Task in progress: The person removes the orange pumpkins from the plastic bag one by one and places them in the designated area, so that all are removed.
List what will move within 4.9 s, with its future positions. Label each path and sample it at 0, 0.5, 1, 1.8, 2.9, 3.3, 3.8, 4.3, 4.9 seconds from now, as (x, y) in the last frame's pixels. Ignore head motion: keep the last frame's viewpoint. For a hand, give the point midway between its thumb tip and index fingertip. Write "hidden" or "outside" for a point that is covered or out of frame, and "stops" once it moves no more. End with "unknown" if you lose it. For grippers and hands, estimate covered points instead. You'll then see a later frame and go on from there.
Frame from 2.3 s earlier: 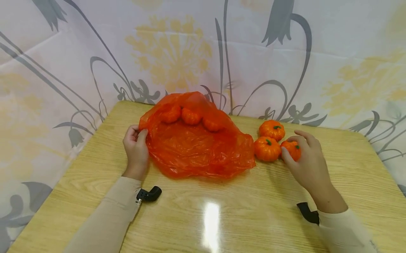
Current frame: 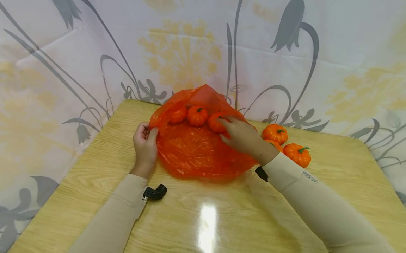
small orange pumpkin: (218, 123) (218, 123) (218, 123) (215, 124) (208, 131) (206, 144) (219, 158) (245, 163) (271, 173)
right hand: (220, 127) (206, 143) (215, 133) (220, 136) (212, 131) (209, 143) (226, 158) (252, 164) (276, 175)

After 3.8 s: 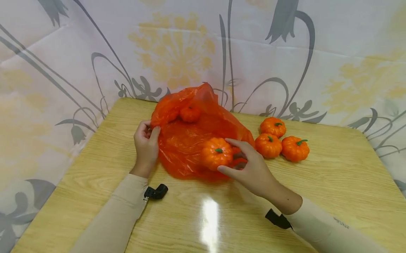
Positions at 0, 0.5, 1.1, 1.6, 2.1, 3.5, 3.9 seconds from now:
small orange pumpkin: (217, 154) (243, 158) (270, 167) (290, 171) (290, 167) (289, 163) (291, 163)
left hand: (161, 126) (160, 126) (156, 126) (147, 126) (157, 109) (178, 79) (172, 70)
right hand: (223, 154) (250, 159) (275, 168) (295, 170) (295, 165) (295, 161) (298, 158)

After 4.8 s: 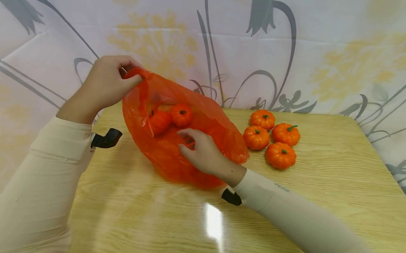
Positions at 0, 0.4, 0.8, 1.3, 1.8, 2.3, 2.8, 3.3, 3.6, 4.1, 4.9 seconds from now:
small orange pumpkin: (159, 122) (170, 133) (166, 132) (166, 131) (165, 132) (167, 132) (171, 136) (183, 141) (197, 144) (222, 153) (257, 167)
left hand: (146, 77) (143, 80) (144, 82) (145, 82) (143, 83) (145, 84) (146, 83) (149, 85) (150, 86) (153, 89) (147, 92)
right hand: (181, 140) (176, 134) (175, 131) (170, 130) (170, 130) (172, 132) (177, 135) (190, 140) (203, 143) (229, 152) (263, 166)

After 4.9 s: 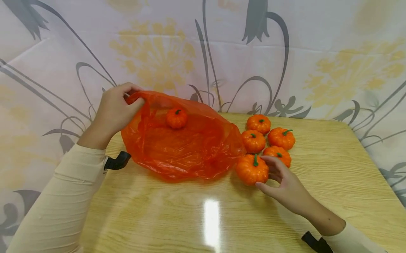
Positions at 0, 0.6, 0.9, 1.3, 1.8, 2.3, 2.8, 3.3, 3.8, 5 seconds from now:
red plastic bag: (181, 138) (184, 139) (185, 141) (184, 141) (184, 141) (184, 140) (184, 138) (185, 138) (184, 134) (181, 128)
left hand: (146, 96) (147, 99) (146, 106) (144, 107) (148, 105) (150, 104) (154, 104) (152, 103) (150, 93) (148, 84)
right hand: (258, 169) (262, 168) (262, 167) (260, 166) (261, 162) (209, 163) (181, 143) (180, 132) (183, 127) (180, 121)

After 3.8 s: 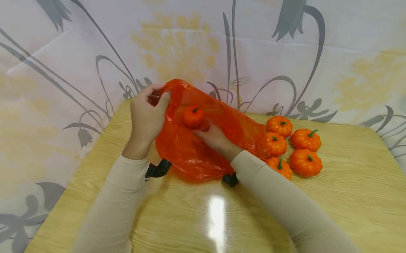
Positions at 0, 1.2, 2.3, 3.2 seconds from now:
small orange pumpkin: (193, 117) (190, 117) (187, 117) (215, 151)
left hand: (172, 90) (170, 80) (167, 83) (167, 92)
right hand: (200, 126) (197, 119) (191, 117) (221, 151)

